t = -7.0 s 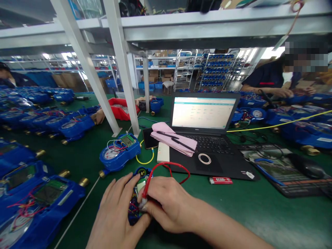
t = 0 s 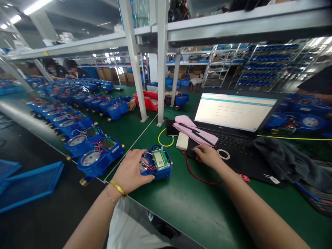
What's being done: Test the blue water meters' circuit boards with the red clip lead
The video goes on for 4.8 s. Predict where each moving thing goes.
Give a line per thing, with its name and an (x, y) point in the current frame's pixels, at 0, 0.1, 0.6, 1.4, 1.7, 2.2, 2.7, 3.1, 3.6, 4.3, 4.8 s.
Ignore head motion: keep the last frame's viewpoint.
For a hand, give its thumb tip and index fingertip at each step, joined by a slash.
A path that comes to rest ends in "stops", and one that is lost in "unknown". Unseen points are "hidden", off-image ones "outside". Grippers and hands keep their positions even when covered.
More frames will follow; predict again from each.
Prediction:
blue water meter: (155, 163) (160, 172) (165, 174) stops
red clip lead: (200, 173) (200, 171) (210, 142) (193, 153) (191, 154) (191, 155) (191, 155) (191, 156) stops
left hand: (152, 175)/(148, 152) (155, 185)/(153, 158) (159, 190)/(158, 158) (176, 195)/(167, 159) (177, 194)/(167, 160) (176, 193)/(168, 160) (173, 190)/(167, 160) stops
right hand: (195, 149)/(193, 150) (195, 149)/(194, 151) (195, 160)/(197, 151) (177, 178)/(171, 173) (174, 178)/(170, 175) (174, 179)/(170, 177) (173, 178)/(170, 177) (173, 178)/(169, 177) (174, 180)/(170, 180) stops

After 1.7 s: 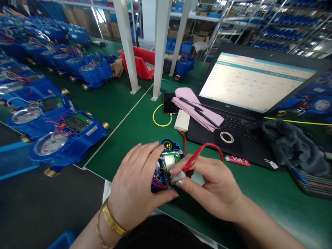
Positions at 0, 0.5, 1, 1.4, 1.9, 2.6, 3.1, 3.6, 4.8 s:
left hand: (175, 190)/(165, 149) (174, 189)/(165, 149) (171, 185)/(165, 149) (170, 182)/(165, 150) (169, 182)/(165, 150) (169, 181)/(166, 151) (171, 183)/(166, 151) (170, 184)/(166, 152) (166, 182)/(164, 151)

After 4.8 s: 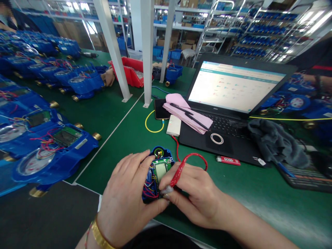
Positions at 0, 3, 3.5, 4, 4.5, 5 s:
blue water meter: (156, 176) outside hidden hidden hidden hidden
blue water meter: (54, 155) (54, 155) (54, 155) (103, 168) (139, 178) (171, 183)
red clip lead: (189, 156) (209, 147) (209, 147) (184, 159) (198, 127) (222, 147)
right hand: (166, 192)/(161, 191) outside unknown

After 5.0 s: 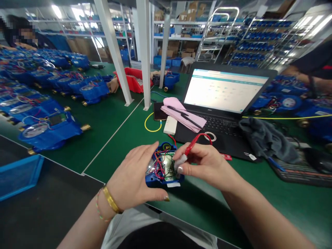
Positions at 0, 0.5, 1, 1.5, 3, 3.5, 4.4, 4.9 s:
red clip lead: (200, 136) (191, 141) (187, 143) (187, 143) (184, 140) (188, 142) (191, 138) (191, 137)
left hand: (167, 196)/(158, 144) (168, 187)/(160, 144) (164, 180)/(162, 150) (160, 178)/(162, 150) (158, 176)/(162, 152) (162, 176)/(161, 151) stops
right hand: (175, 171)/(174, 162) (172, 170)/(171, 170) (168, 172)/(169, 171) (169, 171)/(170, 173) (170, 171)/(169, 173) (173, 173)/(167, 172) (171, 168)/(170, 167) (171, 169)/(169, 170)

